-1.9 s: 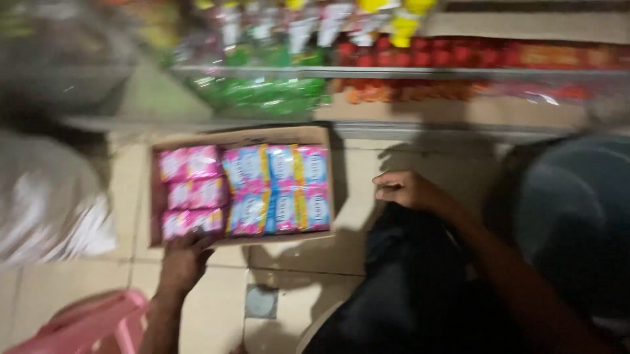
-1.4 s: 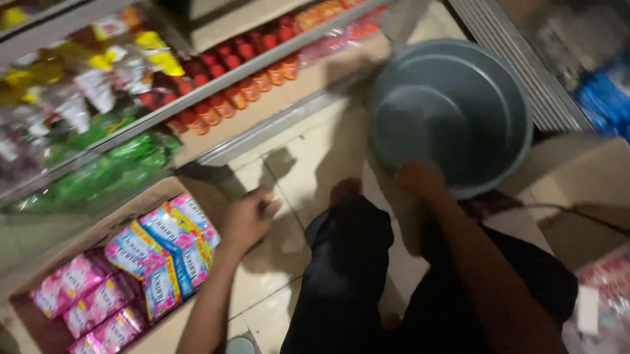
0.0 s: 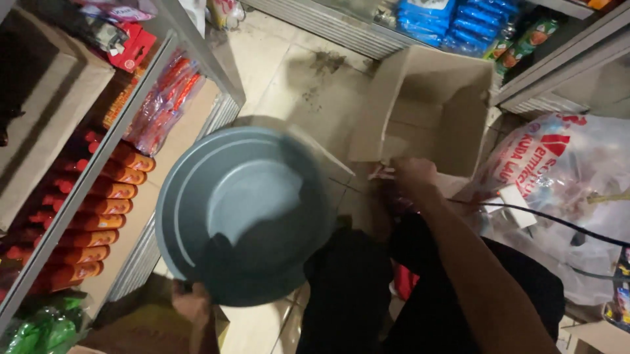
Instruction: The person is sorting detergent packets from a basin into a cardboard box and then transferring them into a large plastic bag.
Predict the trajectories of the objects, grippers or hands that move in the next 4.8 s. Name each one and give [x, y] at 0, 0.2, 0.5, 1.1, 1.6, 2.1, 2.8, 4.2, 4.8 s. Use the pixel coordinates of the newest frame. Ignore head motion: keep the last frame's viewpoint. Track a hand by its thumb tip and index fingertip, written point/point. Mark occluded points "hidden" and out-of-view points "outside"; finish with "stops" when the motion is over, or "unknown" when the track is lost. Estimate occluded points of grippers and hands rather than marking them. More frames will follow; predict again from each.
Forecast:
grey-blue plastic basin: [246, 216] [239, 232] [237, 241] [237, 246] [334, 191] stops
empty cardboard box: [428, 116] [396, 102] [343, 84] [305, 81] stops
white power socket with black cable: [516, 206] [516, 206] [516, 206] [516, 206] [516, 206] [516, 206] [517, 206] [510, 317] [490, 348]
large translucent plastic bag of packets: [556, 202] [556, 202] [556, 202] [556, 202] [556, 202] [556, 202] [556, 202] [556, 202] [594, 203]
maroon plaid cloth: hidden hidden [431, 199] [431, 199] [431, 199] [431, 199] [450, 216] [498, 224] [498, 224]
left hand: [195, 278]/[187, 273] [189, 296]/[163, 287] [187, 263]/[159, 252] [182, 309]/[145, 300] [207, 240]/[188, 234] [397, 159]/[397, 138] [437, 216]/[439, 207] [498, 245]/[530, 229] [550, 259]/[553, 232]
right hand: [399, 178]/[398, 173] [382, 173]/[379, 164] [336, 146]/[336, 142] [347, 122]/[340, 107] [491, 169]/[480, 163] [467, 307]/[480, 301] [486, 196]/[489, 212] [513, 346]/[516, 341] outside

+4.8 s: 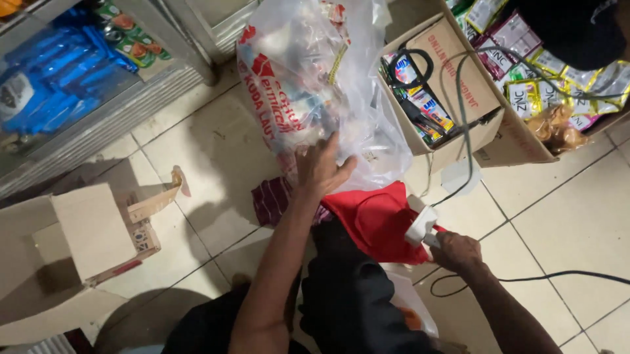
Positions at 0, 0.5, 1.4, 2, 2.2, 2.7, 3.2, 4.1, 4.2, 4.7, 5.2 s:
large translucent plastic bag of packets: [320, 93] [318, 93] [323, 78] [331, 67] [331, 58] [324, 61] [275, 93] [148, 218] [149, 219] [168, 208] [167, 238]
left hand: [354, 161]/[338, 134] [345, 147]/[339, 143] [366, 140]/[363, 129] [341, 108]/[323, 96] [371, 95]/[325, 75] [265, 96]/[266, 85] [187, 151]/[191, 149] [75, 319]/[78, 325] [85, 321]/[25, 349] [199, 272]/[200, 265] [237, 323]/[242, 322]
right hand: [429, 252]/[436, 244] [437, 243]/[448, 242] [407, 103]/[418, 108] [388, 47]/[399, 49] [409, 27]/[414, 31] [397, 16]/[412, 30] [344, 17]/[359, 35] [225, 129]/[229, 125] [220, 131]/[223, 93] [260, 221]/[239, 208] [290, 285]/[292, 281]

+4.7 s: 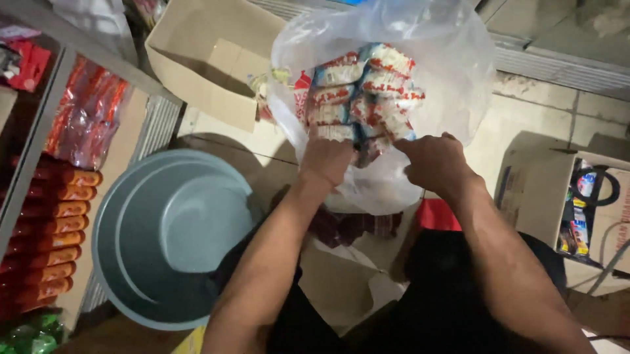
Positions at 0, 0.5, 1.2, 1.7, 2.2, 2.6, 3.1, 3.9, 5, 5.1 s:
large translucent plastic bag of packets: [379, 103] [387, 120] [393, 109] [394, 97] [382, 104] [378, 108] [385, 109] [383, 98] [526, 44] [526, 44]
maroon plaid cloth: [349, 226] [349, 226] [349, 226] [349, 226] [349, 226] [349, 226] [349, 226] [329, 229] [382, 136] [382, 139]
left hand: [340, 160]/[342, 157] [334, 214]/[333, 217] [356, 196]/[359, 194] [350, 187]/[353, 179] [365, 228]/[366, 213] [390, 200]/[381, 192] [361, 156]/[359, 128] [357, 161]/[346, 158] [373, 138]/[365, 129] [365, 129]/[349, 127]
right hand: [411, 170]/[405, 150] [407, 225]/[406, 225] [399, 205]/[404, 163] [391, 194]/[396, 194] [374, 238]/[378, 239] [399, 184]/[397, 181] [355, 265]/[347, 255] [315, 234]/[318, 250] [388, 139]/[397, 135] [394, 121]/[407, 122]

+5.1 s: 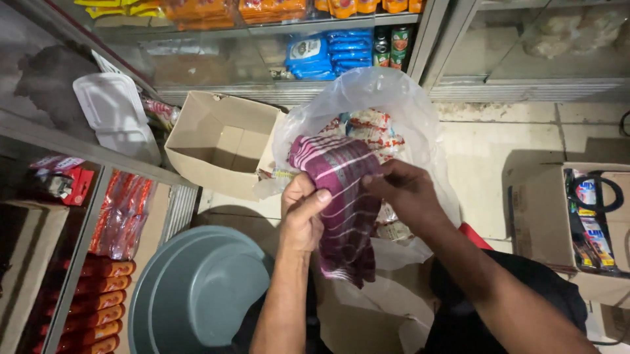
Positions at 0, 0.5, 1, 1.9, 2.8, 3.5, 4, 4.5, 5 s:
maroon plaid cloth: [342, 202] [348, 200] [350, 191] [359, 187] [356, 168] [408, 127] [400, 129] [337, 186] [315, 168]
white, orange and blue packet: hidden hidden hidden hidden hidden hidden hidden [289, 163] [304, 141]
left hand: [329, 194]/[318, 194] [322, 164]/[304, 164] [305, 155]/[294, 146] [355, 186]/[313, 125] [361, 177]/[343, 151] [402, 181]/[383, 156] [384, 186]/[377, 162] [308, 163]/[307, 155] [312, 145]/[328, 137]
right hand: [358, 181]/[369, 180] [380, 157]/[388, 163] [345, 193]/[347, 178] [372, 162]/[369, 152] [366, 163]/[377, 135] [404, 141]/[416, 129] [399, 147]/[408, 135] [314, 234]/[317, 198] [323, 200]/[312, 170]

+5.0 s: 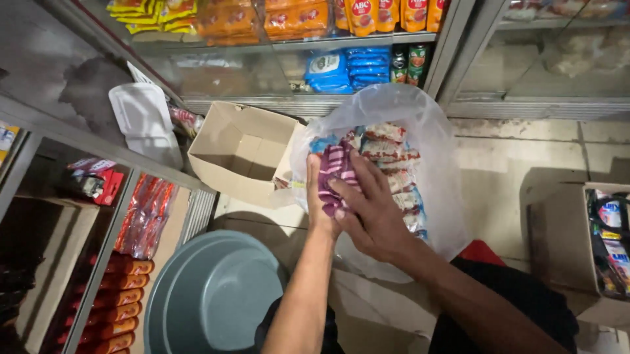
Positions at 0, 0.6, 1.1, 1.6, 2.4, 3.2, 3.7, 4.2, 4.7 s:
maroon plaid cloth: [337, 179] [363, 157] [384, 170] [392, 158] [354, 177] [385, 163] [377, 165] [355, 172] [356, 187]
white, orange and blue packet: [323, 152] [361, 212] [362, 220] [355, 195] [329, 161] [370, 206] [365, 215] [349, 206] [309, 175]
left hand: [331, 157]/[346, 150] [357, 157]/[376, 154] [382, 218]/[366, 167] [337, 191]/[352, 169] [312, 155]/[319, 150] [389, 205]/[374, 169] [361, 174]/[367, 167] [351, 165]/[326, 155] [300, 155]/[268, 165]
right hand: [340, 209]/[330, 181] [354, 175]/[361, 138] [364, 174]/[372, 158] [371, 161]/[386, 145] [354, 189]/[346, 163] [374, 148]/[380, 140] [354, 156]/[368, 146] [343, 157]/[345, 162] [336, 180]/[343, 179]

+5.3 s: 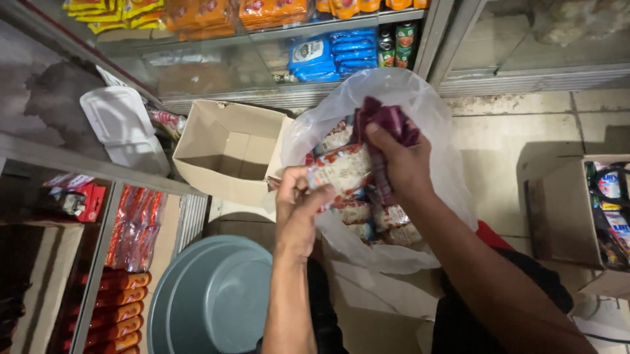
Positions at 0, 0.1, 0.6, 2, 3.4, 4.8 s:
maroon plaid cloth: [386, 136] [388, 133] [355, 143] [348, 182] [357, 151] [381, 155]
white, orange and blue packet: [342, 173] [345, 170] [346, 182] [303, 165] [326, 164] [355, 166]
left hand: [331, 187]/[315, 170] [342, 186]/[322, 180] [341, 177]/[324, 159] [318, 156]/[286, 163] [346, 171]/[290, 142] [346, 194]/[368, 159]
right hand: [363, 128]/[378, 128] [368, 117]/[378, 121] [343, 134]/[349, 140] [329, 165]/[335, 163] [353, 155]/[351, 133] [373, 139]/[360, 145]

